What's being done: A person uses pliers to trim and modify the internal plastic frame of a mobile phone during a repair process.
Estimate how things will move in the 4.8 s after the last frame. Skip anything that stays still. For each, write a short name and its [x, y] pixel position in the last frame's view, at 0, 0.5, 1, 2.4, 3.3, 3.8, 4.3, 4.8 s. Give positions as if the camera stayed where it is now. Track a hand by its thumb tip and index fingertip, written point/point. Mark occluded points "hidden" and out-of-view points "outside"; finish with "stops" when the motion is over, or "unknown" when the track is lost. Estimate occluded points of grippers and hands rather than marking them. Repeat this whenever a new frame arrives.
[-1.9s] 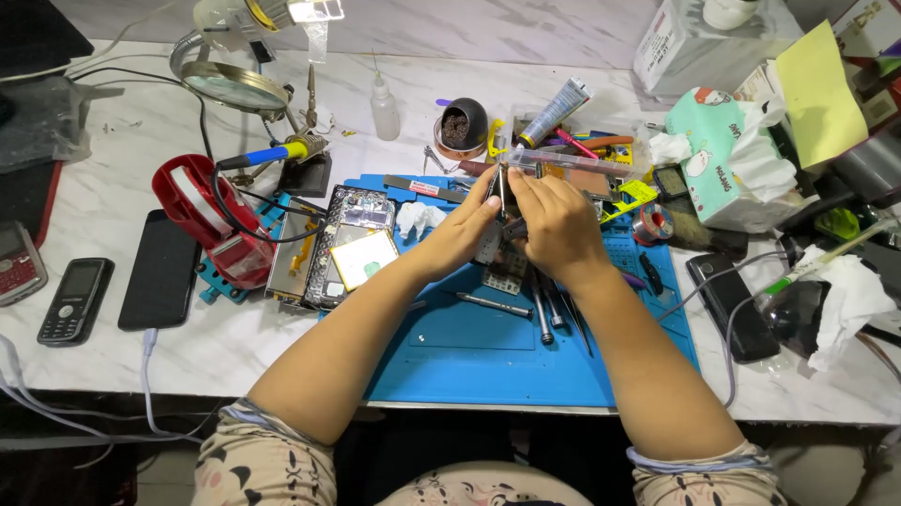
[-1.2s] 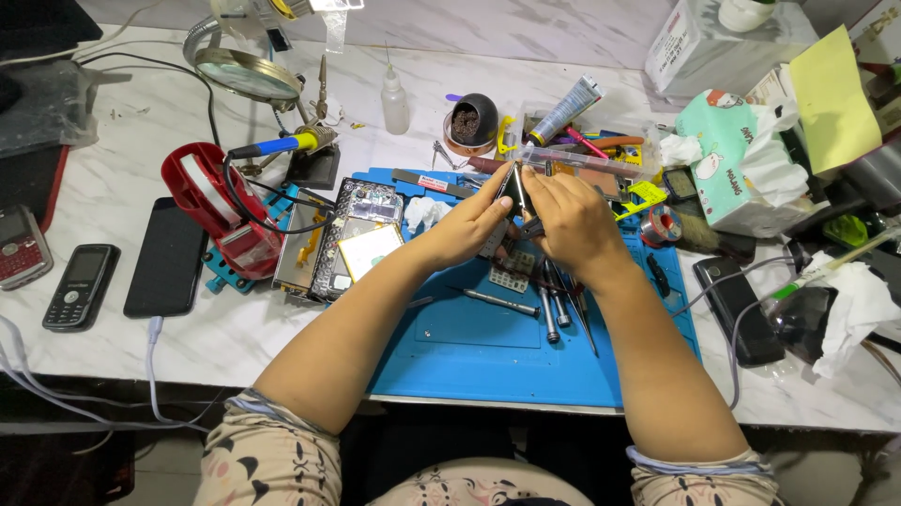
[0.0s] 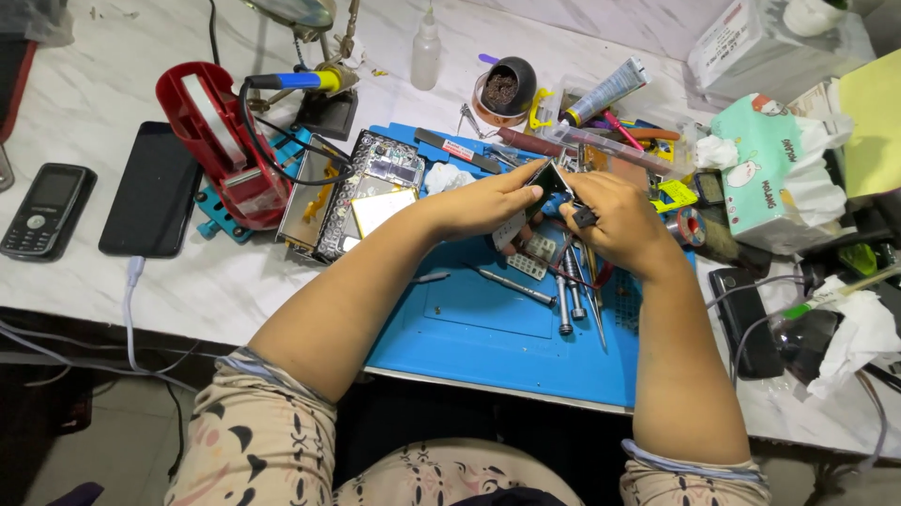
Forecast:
opened keypad phone with screen: [538, 194] [540, 198] [544, 175] [559, 190] [547, 216] [567, 207] [552, 189] [545, 192]
black utility knife: [581, 216] [588, 214] [596, 204] [608, 198] [593, 255] [662, 232] [706, 176] [700, 182]
left hand: [539, 188]/[551, 165] [535, 195]/[542, 172] [534, 190]/[560, 140] [545, 233]/[572, 215] [534, 233]/[572, 219] [568, 237]/[582, 225] [563, 208]/[578, 196] [557, 203]/[573, 191]
right hand: [561, 203]/[554, 173] [560, 206]/[549, 183] [552, 205]/[569, 148] [552, 200]/[586, 163] [548, 222]/[578, 205] [643, 215]/[612, 184] [701, 158]/[690, 154] [678, 158]/[688, 161]

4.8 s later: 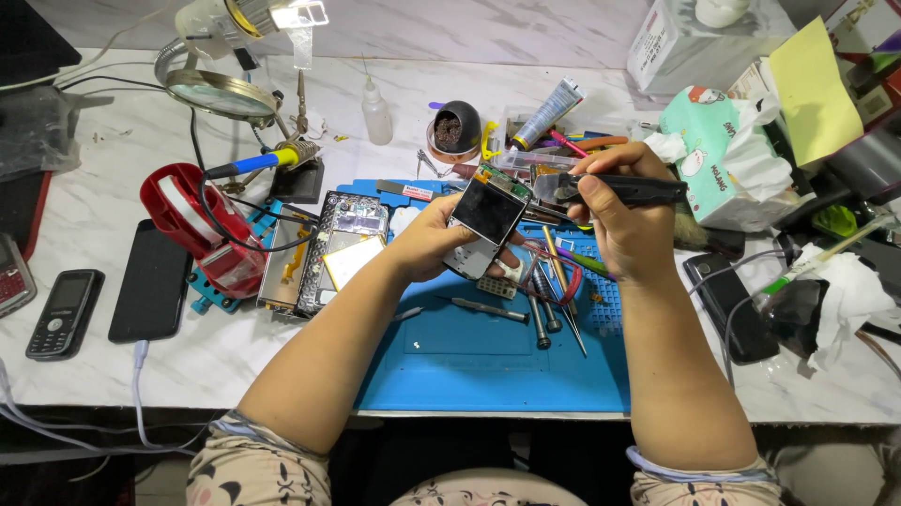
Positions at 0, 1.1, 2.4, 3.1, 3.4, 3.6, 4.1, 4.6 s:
opened keypad phone with screen: [483, 222] [480, 227] [462, 208] [487, 227] [501, 236] [505, 237] [489, 224] [486, 218]
black utility knife: [614, 188] [606, 189] [596, 189] [599, 215] [576, 192] [599, 192] [591, 191] [579, 207]
left hand: [494, 230]/[509, 216] [485, 233]/[505, 218] [469, 200]/[481, 221] [501, 198]/[502, 256] [502, 237]/[517, 192] [515, 235]/[509, 174] [505, 205]/[498, 177] [505, 201]/[493, 171]
right hand: [587, 171]/[600, 171] [581, 177]/[592, 175] [580, 177]/[592, 172] [556, 192]/[551, 181] [548, 184]/[505, 189] [585, 174]/[530, 170] [557, 166]/[544, 168] [537, 187]/[543, 174]

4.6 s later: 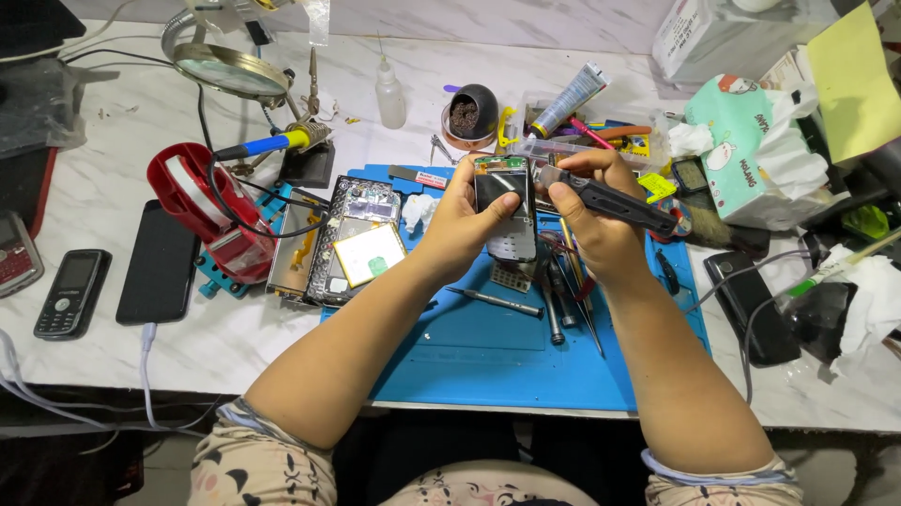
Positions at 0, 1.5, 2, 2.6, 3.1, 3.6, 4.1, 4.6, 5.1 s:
opened keypad phone with screen: [505, 208] [516, 211] [507, 221] [497, 216] [473, 192] [471, 192] [456, 175] [430, 173] [434, 172]
black utility knife: [605, 200] [605, 194] [596, 197] [574, 205] [568, 206] [562, 208] [568, 193] [536, 212] [511, 223]
silver precision screwdriver: [501, 301] [501, 301] [501, 301] [501, 301] [501, 301] [501, 301] [501, 301] [501, 301] [491, 263]
left hand: [526, 191]/[514, 158] [512, 195]/[508, 174] [502, 192]/[501, 178] [504, 182]/[488, 180] [473, 157]/[458, 156] [472, 158]/[455, 155] [457, 159]/[437, 146] [410, 144]/[420, 134] [398, 139]/[418, 117]
right hand: [561, 177]/[568, 164] [549, 186]/[565, 177] [542, 194]/[557, 182] [520, 194]/[534, 178] [516, 200]/[529, 189] [511, 203]/[523, 191] [537, 200]/[546, 213] [523, 239]/[537, 231] [498, 276]/[505, 285]

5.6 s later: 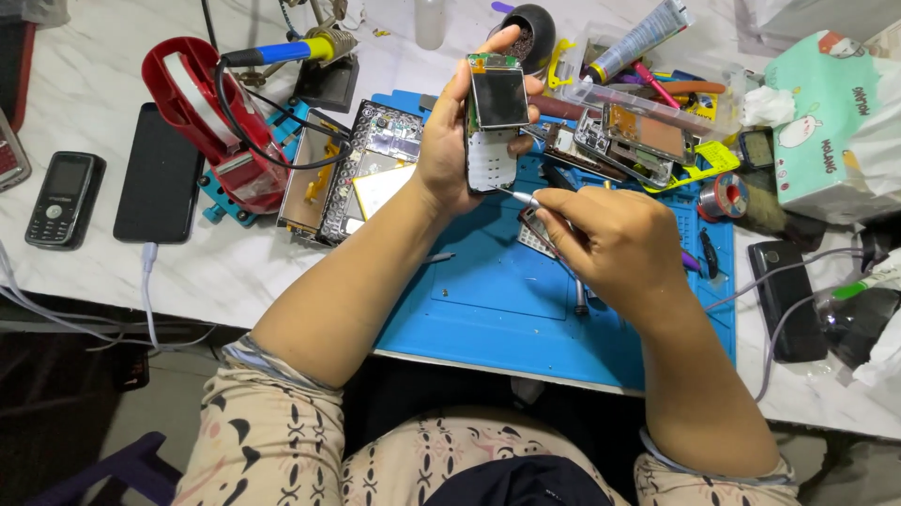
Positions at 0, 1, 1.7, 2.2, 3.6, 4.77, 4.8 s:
silver precision screwdriver: [542, 208] [533, 212] [534, 208] [526, 205] [514, 209] [536, 207] [536, 210]
left hand: [466, 61]/[514, 32] [477, 69]/[521, 41] [498, 84]/[536, 60] [488, 76]/[518, 55] [482, 87]/[504, 96] [492, 78]/[523, 68] [493, 77]/[523, 69]
right hand: [543, 209]/[535, 202] [530, 212]/[531, 211] [526, 204]/[531, 220] [526, 194]/[533, 232] [516, 199]/[529, 229] [521, 207]/[533, 180] [529, 197]/[530, 186]

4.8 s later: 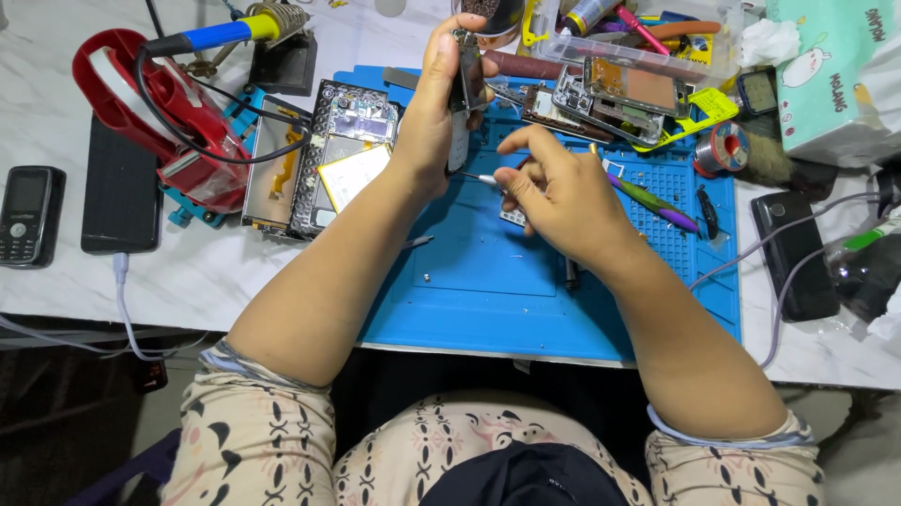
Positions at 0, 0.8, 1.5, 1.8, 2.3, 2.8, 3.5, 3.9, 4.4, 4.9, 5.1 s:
opened keypad phone with screen: [466, 98] [482, 103] [476, 101] [474, 98] [470, 90] [470, 95] [474, 111] [475, 114] [468, 105] [446, 86] [440, 85]
silver precision screwdriver: [511, 184] [511, 189] [507, 187] [504, 189] [498, 205] [492, 223] stops
orange-handled cutting pliers: [677, 29] [677, 29] [677, 29] [677, 29] [677, 29] [677, 29] [677, 29] [684, 30] [750, 16] [681, 19] [673, 6]
left hand: [444, 41]/[480, 28] [469, 64]/[508, 40] [452, 51]/[501, 33] [450, 53]/[491, 28] [439, 43]/[482, 16] [439, 44]/[485, 15] [454, 58]/[493, 42] [456, 60]/[492, 47] [439, 48]/[483, 35] [394, 25]/[448, 7] [385, 25]/[440, 5]
right hand: [499, 171]/[501, 159] [501, 178]/[507, 159] [484, 218]/[512, 117] [477, 213]/[505, 119] [496, 214]/[503, 203] [583, 122]/[582, 123] [665, 66]/[679, 75] [665, 59]/[684, 65] [785, 4]/[793, 24] [644, 66]/[628, 91] [660, 61]/[633, 89]

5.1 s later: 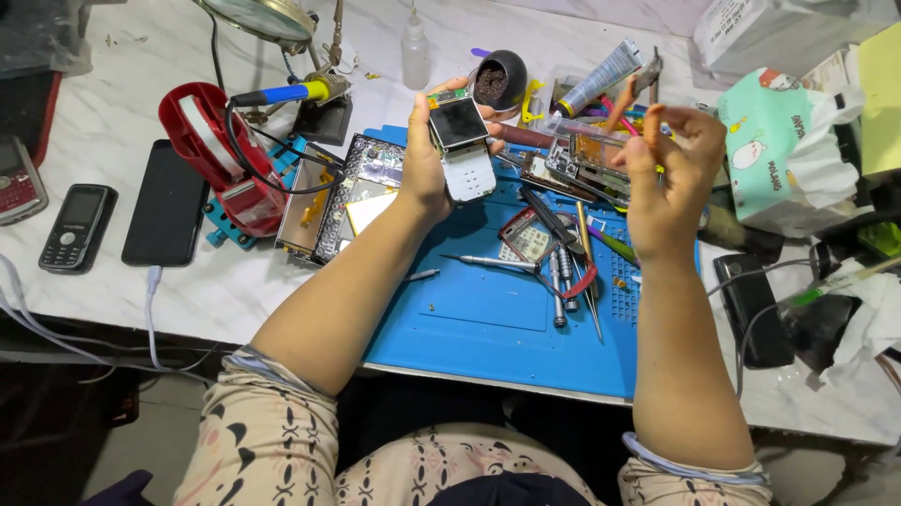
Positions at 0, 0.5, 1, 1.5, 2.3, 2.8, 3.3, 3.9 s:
opened keypad phone with screen: [460, 143] [464, 144] [456, 141] [467, 155] [480, 165] [461, 142] [448, 135] [452, 137]
orange-handled cutting pliers: [641, 101] [613, 128] [566, 167] [556, 176] [549, 180] [563, 164] [540, 170] [537, 179]
left hand: [422, 96]/[465, 85] [425, 102]/[463, 85] [418, 96]/[455, 82] [436, 97]/[485, 81] [465, 114]/[508, 100] [424, 95]/[462, 77] [405, 97]/[437, 69] [415, 104]/[442, 73]
right hand: [633, 138]/[614, 157] [670, 151]/[646, 165] [570, 164]/[567, 177] [580, 160]/[555, 169] [520, 194]/[531, 204] [565, 188]/[549, 161] [536, 191]/[543, 174] [528, 206]/[548, 188]

